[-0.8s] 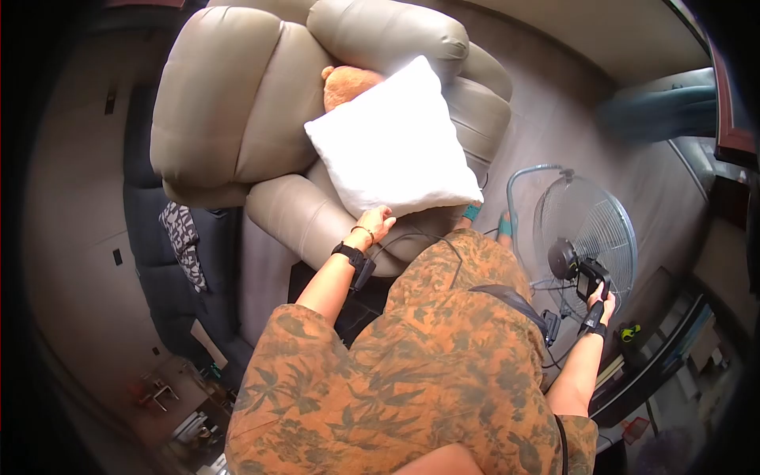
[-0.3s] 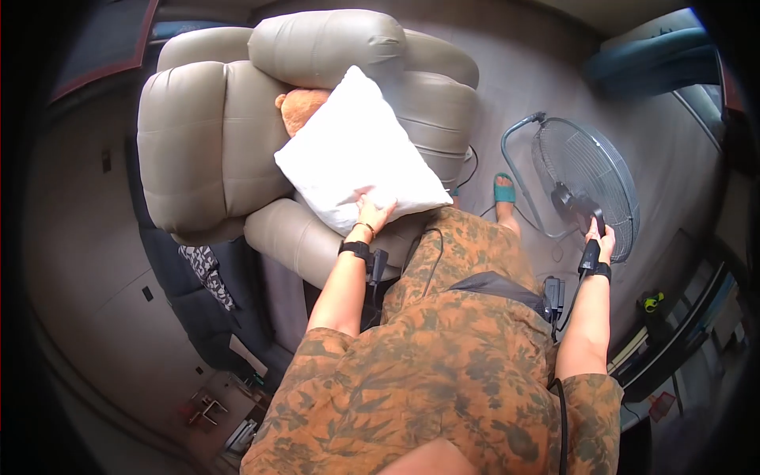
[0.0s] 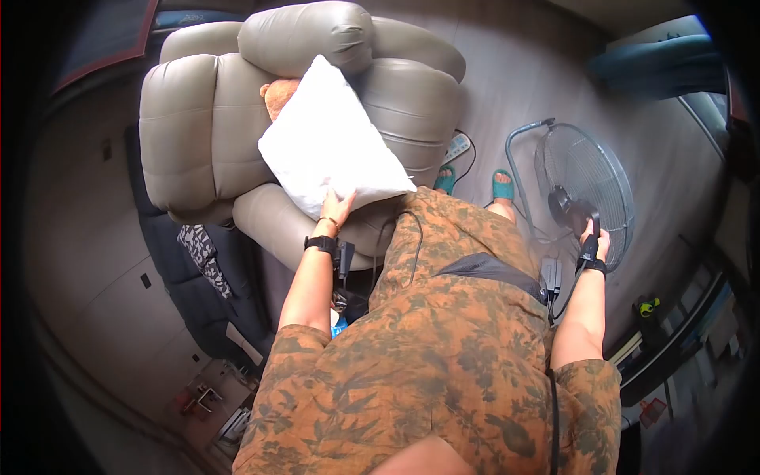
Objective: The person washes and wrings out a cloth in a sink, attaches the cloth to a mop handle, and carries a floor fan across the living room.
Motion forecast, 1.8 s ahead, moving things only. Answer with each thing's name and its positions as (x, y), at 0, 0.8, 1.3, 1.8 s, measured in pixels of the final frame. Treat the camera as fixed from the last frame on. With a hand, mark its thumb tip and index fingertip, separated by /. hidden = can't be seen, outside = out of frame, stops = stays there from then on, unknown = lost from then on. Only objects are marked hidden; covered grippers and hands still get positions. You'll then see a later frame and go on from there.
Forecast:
metal floor fan: (578, 194) (578, 190) (569, 186) (554, 179)
left hand: (354, 190)/(332, 185) (355, 220)/(344, 211) (406, 179)/(399, 155) (392, 207)/(386, 187)
right hand: (589, 219)/(592, 228) (588, 209)/(591, 219) (583, 212)/(576, 209) (556, 215)/(545, 207)

